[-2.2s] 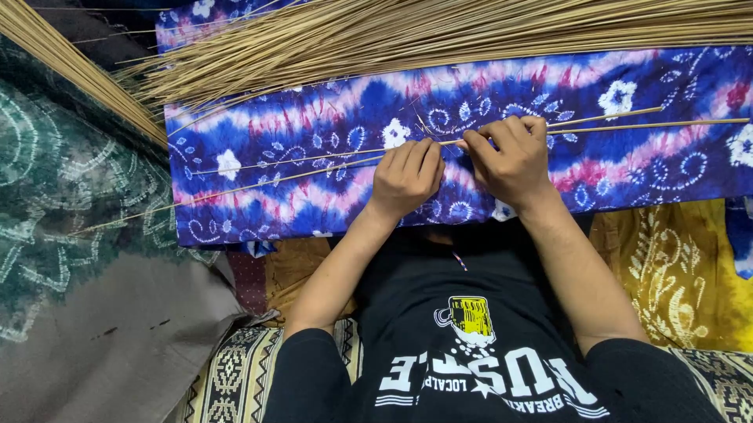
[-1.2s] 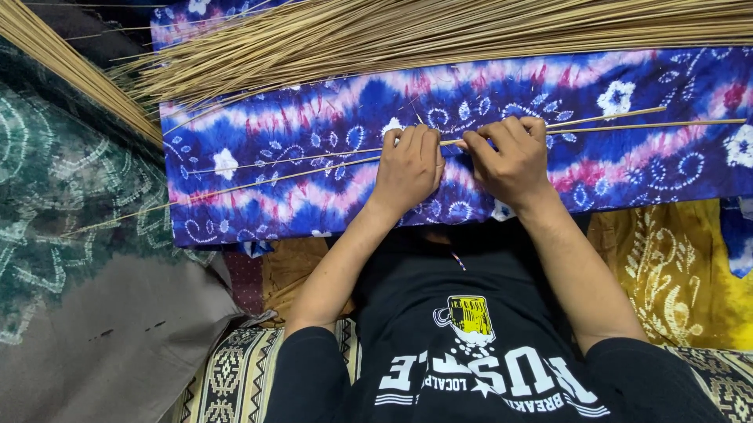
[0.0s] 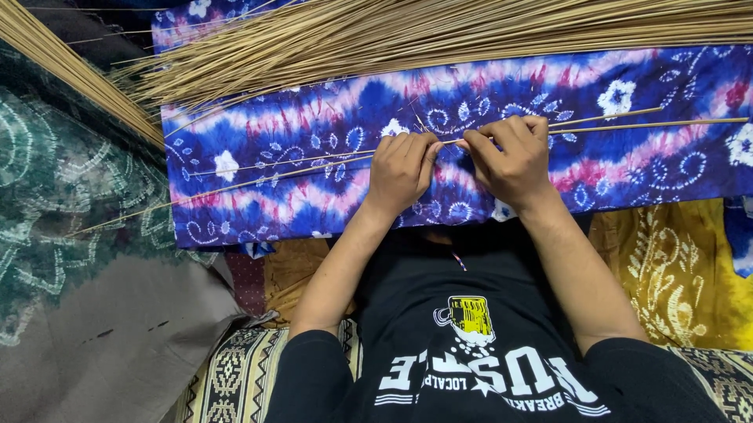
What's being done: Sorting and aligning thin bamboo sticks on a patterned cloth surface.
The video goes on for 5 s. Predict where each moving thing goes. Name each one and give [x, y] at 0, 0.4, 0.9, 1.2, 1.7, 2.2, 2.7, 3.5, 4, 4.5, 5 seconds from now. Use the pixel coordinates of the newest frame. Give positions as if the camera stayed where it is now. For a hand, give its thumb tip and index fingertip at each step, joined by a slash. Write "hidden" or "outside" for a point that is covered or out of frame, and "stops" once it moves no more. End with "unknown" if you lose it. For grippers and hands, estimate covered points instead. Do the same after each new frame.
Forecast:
thin bamboo stick: [362, 157] [362, 158] [387, 158] [371, 165] [338, 180] [327, 186] [325, 186] [326, 183] [350, 171] [359, 168] [364, 166]
left hand: [441, 145]/[436, 143] [442, 146]/[436, 146] [432, 142]/[435, 137] [432, 150]/[443, 141] [434, 158]/[452, 146] [440, 155]/[450, 145] [439, 154]/[450, 145] [437, 154]/[448, 143] [438, 145]/[437, 142] [441, 150]/[439, 144] [438, 152]/[439, 148]
right hand: [466, 133]/[466, 138] [464, 134]/[466, 138] [465, 131]/[475, 130] [459, 145]/[462, 135] [458, 151]/[453, 138] [465, 149]/[450, 139] [466, 154]/[459, 148] [464, 151]/[458, 144] [464, 135]/[472, 135] [460, 136]/[464, 138] [465, 142]/[460, 140]

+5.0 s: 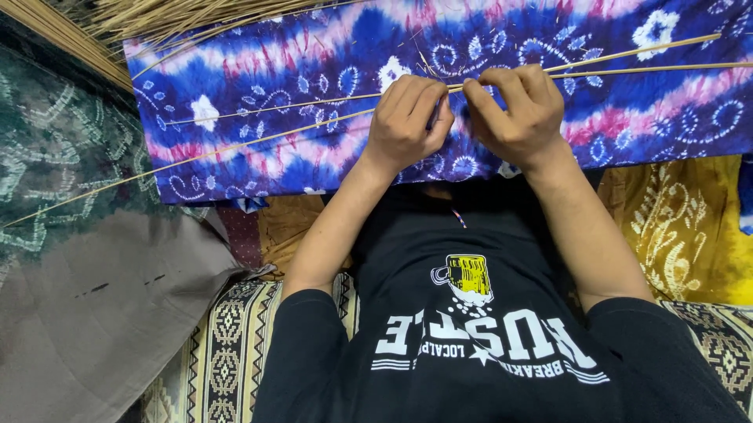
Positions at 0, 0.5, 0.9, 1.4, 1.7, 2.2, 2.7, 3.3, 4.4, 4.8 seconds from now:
thin bamboo stick: [359, 113] [360, 116] [358, 116] [356, 116] [399, 97] [490, 82] [525, 78] [504, 116] [487, 123] [485, 125]
left hand: [443, 96]/[444, 91] [444, 98]/[444, 88] [441, 94]/[443, 88] [439, 103]/[441, 96] [437, 91]/[427, 81] [435, 96]/[419, 91] [363, 101]/[351, 100] [388, 131]/[381, 129] [390, 128]/[385, 136] [392, 130]/[387, 140]
right hand: [476, 84]/[470, 82] [471, 94]/[464, 84] [475, 93]/[466, 85] [473, 81]/[470, 82] [500, 69]/[495, 68] [584, 73]/[567, 60] [742, 74]/[731, 69] [613, 113]/[584, 96] [507, 110]/[519, 110] [510, 107]/[515, 119]

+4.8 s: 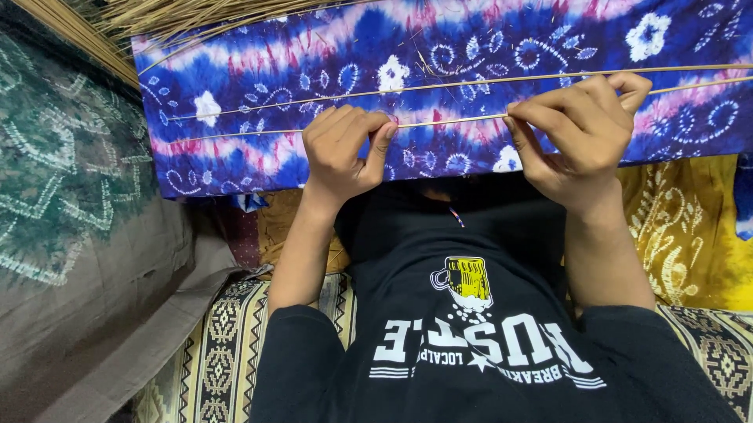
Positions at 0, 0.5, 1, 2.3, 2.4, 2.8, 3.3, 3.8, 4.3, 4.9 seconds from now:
thin bamboo stick: [482, 118] [482, 113] [475, 100] [471, 91] [471, 92] [473, 93] stops
left hand: [392, 121]/[387, 132] [430, 117]/[421, 124] [444, 108]/[440, 104] [427, 104]/[429, 103] [426, 104]/[428, 103] [427, 104]/[427, 106] [429, 104]/[421, 108] [433, 103]/[422, 108] [433, 103]/[422, 107] [420, 107]/[424, 104]
right hand: [507, 101]/[512, 112] [495, 98]/[492, 110] [467, 98]/[459, 101] [488, 83]/[474, 88] [487, 85]/[473, 92] [488, 84]/[475, 96] [485, 87]/[474, 100] [487, 90]/[474, 100] [487, 87]/[474, 101] [492, 84]/[480, 97]

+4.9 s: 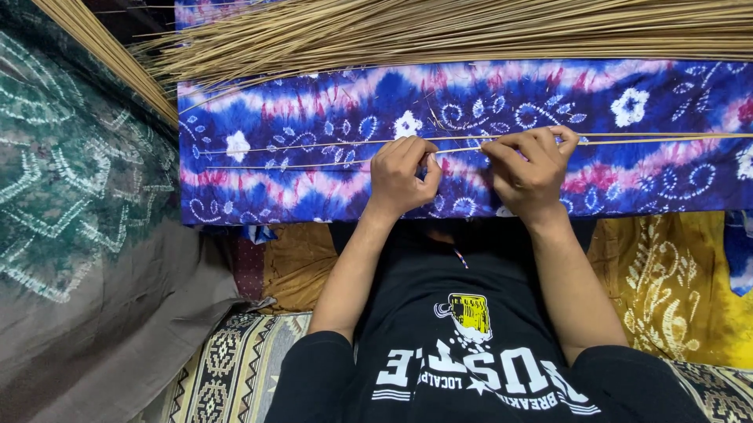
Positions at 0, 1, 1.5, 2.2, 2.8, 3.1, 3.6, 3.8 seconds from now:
thin bamboo stick: [482, 148] [554, 154] [532, 166] [520, 174] [521, 166] stops
left hand: [431, 157]/[435, 155] [371, 175]/[373, 183] [379, 181]/[380, 186] [416, 181]/[415, 184] [369, 173]/[372, 179] [395, 179]/[396, 177] [410, 173]/[417, 169] [383, 161]/[386, 162]
right hand: [496, 141]/[484, 151] [598, 139]/[605, 146] [573, 160]/[568, 163] [495, 169]/[488, 176] [514, 156]/[510, 165] stops

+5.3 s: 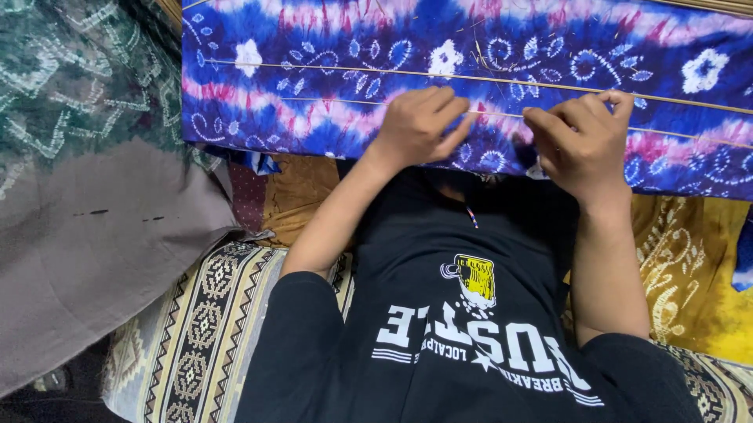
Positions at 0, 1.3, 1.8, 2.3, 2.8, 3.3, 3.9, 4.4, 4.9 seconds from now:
thin bamboo stick: [559, 120] [532, 119] [531, 118] [523, 110] [513, 112] [497, 112] [470, 121] [450, 115] [438, 121]
left hand: [474, 113]/[463, 114] [473, 115]/[458, 117] [461, 115]/[439, 114] [430, 106]/[413, 110] [427, 107]/[407, 109] [435, 108]/[410, 112] [458, 124]/[427, 125] [434, 119]/[403, 123] [474, 132]/[443, 132]
right hand: [536, 108]/[528, 116] [533, 111]/[517, 116] [543, 110]/[536, 117] [583, 105]/[576, 113] [560, 116]/[551, 114] [557, 113]/[553, 119] [525, 122]/[520, 128] [543, 121]/[540, 127] [519, 126]/[513, 131]

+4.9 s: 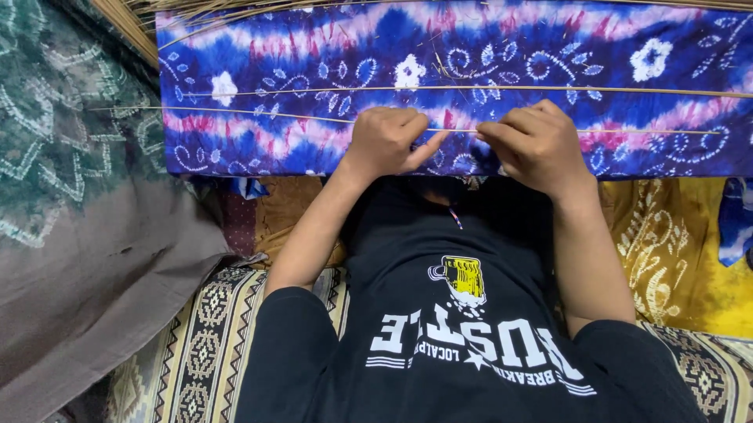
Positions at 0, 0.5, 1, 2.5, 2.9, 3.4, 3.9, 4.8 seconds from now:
thin bamboo stick: [409, 128] [389, 125] [391, 122] [375, 120] [373, 117] [365, 115] stops
left hand: [444, 135]/[416, 138] [456, 134]/[427, 139] [451, 131]/[424, 138] [449, 128]/[425, 133] [447, 124]/[420, 131] [447, 123]/[426, 125] stops
right hand: [487, 126]/[481, 131] [487, 123]/[487, 129] [477, 123]/[479, 124] [475, 114]/[474, 121] [466, 116]/[467, 117] stops

